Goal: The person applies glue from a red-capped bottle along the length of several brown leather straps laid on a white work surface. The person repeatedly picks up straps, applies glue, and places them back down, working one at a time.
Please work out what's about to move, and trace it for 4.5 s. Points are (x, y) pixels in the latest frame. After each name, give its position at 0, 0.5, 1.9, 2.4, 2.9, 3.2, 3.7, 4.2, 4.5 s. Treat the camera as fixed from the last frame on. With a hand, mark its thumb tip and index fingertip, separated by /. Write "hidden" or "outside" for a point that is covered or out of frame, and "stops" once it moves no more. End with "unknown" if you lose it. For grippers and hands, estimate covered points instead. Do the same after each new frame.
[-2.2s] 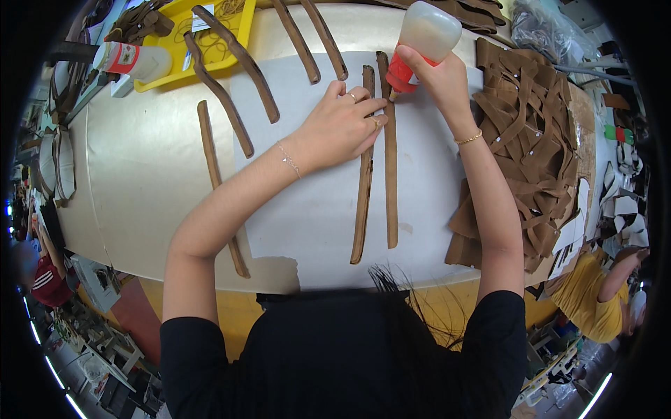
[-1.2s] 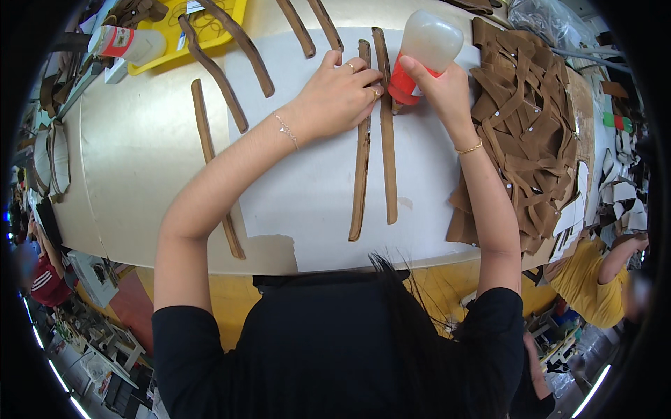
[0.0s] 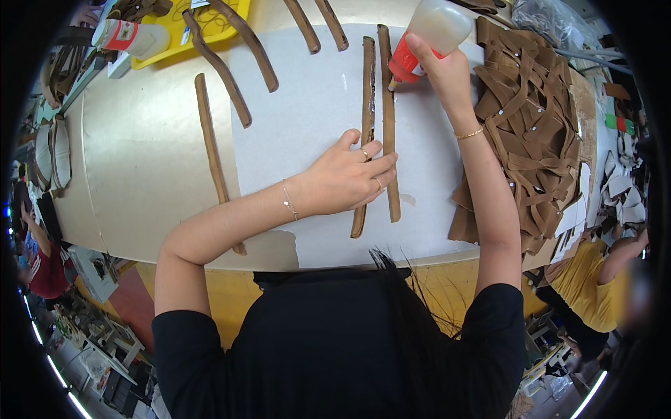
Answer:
red-capped glue bottle: (430, 38) (422, 59) (431, 63) (423, 84) (421, 118) (422, 141) (428, 136) (423, 164) (443, 197)
left hand: (376, 190)/(388, 172) (376, 200)/(389, 184) (375, 244)/(382, 229) (367, 241)/(383, 230) (367, 241)/(372, 234) (365, 242)/(372, 235) (360, 204)/(377, 187) (362, 196)/(375, 183) (365, 230)/(376, 225)
right hand: (406, 39)/(410, 44) (398, 66)/(404, 65) (407, 70)/(411, 67) (396, 97)/(404, 88) (393, 133)/(403, 119) (396, 157)/(403, 140) (401, 148)/(409, 133) (394, 182)/(404, 162) (422, 210)/(427, 188)

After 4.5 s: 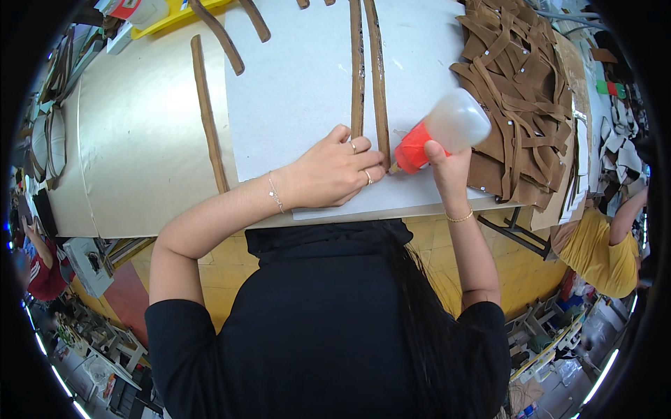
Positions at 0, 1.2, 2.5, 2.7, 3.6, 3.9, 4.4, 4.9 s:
red-capped glue bottle: (441, 132) (537, 148) (421, 27) (420, 28) (520, 57) (504, 60) stops
left hand: (363, 174)/(374, 170) (321, 134)/(343, 122) (365, 123)/(374, 105) (363, 118)/(374, 101) (329, 39)/(333, 29) (340, 11)/outside (348, 16)/(344, 0) (354, 18)/(350, 7)
right hand: (421, 142)/(424, 129) (561, 166)/(524, 126) (393, 30)/(404, 31) (391, 32)/(404, 33) (544, 62)/(502, 45) (527, 62)/(488, 49) (523, 63)/(484, 50) (521, 65)/(487, 50)

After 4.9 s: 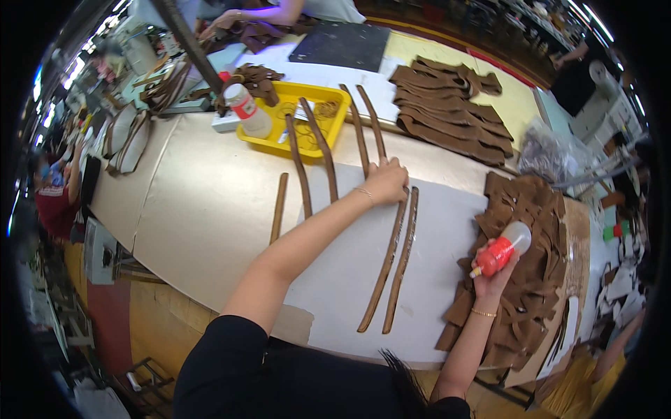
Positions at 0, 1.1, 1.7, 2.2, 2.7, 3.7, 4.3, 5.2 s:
brown leather strap: (389, 261) (399, 218) (405, 170) (404, 165) (404, 165) (422, 175) stops
left hand: (401, 199)/(401, 187) (408, 159)/(413, 125) (406, 112)/(403, 84) (402, 110)/(407, 82) (397, 100)/(394, 72) (398, 239)/(416, 233) (369, 278)/(389, 273) (386, 271)/(406, 256)
right hand: (518, 251)/(495, 238) (517, 251)/(488, 241) (514, 254)/(482, 244) (511, 253)/(480, 243) (508, 253)/(479, 243) (507, 251)/(482, 238) stops

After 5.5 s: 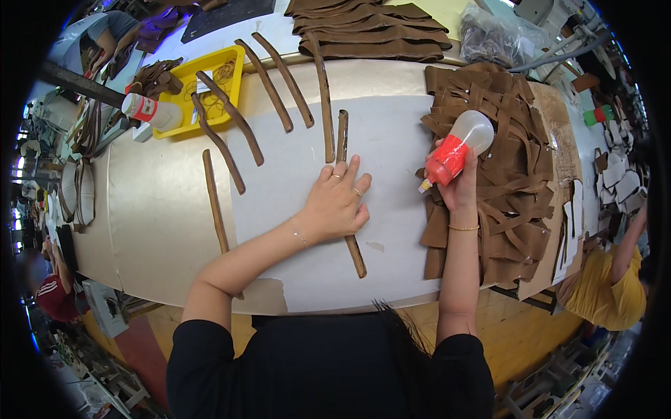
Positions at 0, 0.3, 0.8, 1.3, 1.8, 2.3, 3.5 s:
brown leather strap: (341, 195) (340, 192) (340, 192) (340, 192) (340, 192) (340, 194) (352, 160)
left hand: (359, 206)/(366, 178) (375, 213)/(377, 186) (386, 231)/(381, 210) (387, 226)/(381, 203) (394, 260)/(406, 237) (339, 120)/(356, 86) (349, 82)/(366, 34)

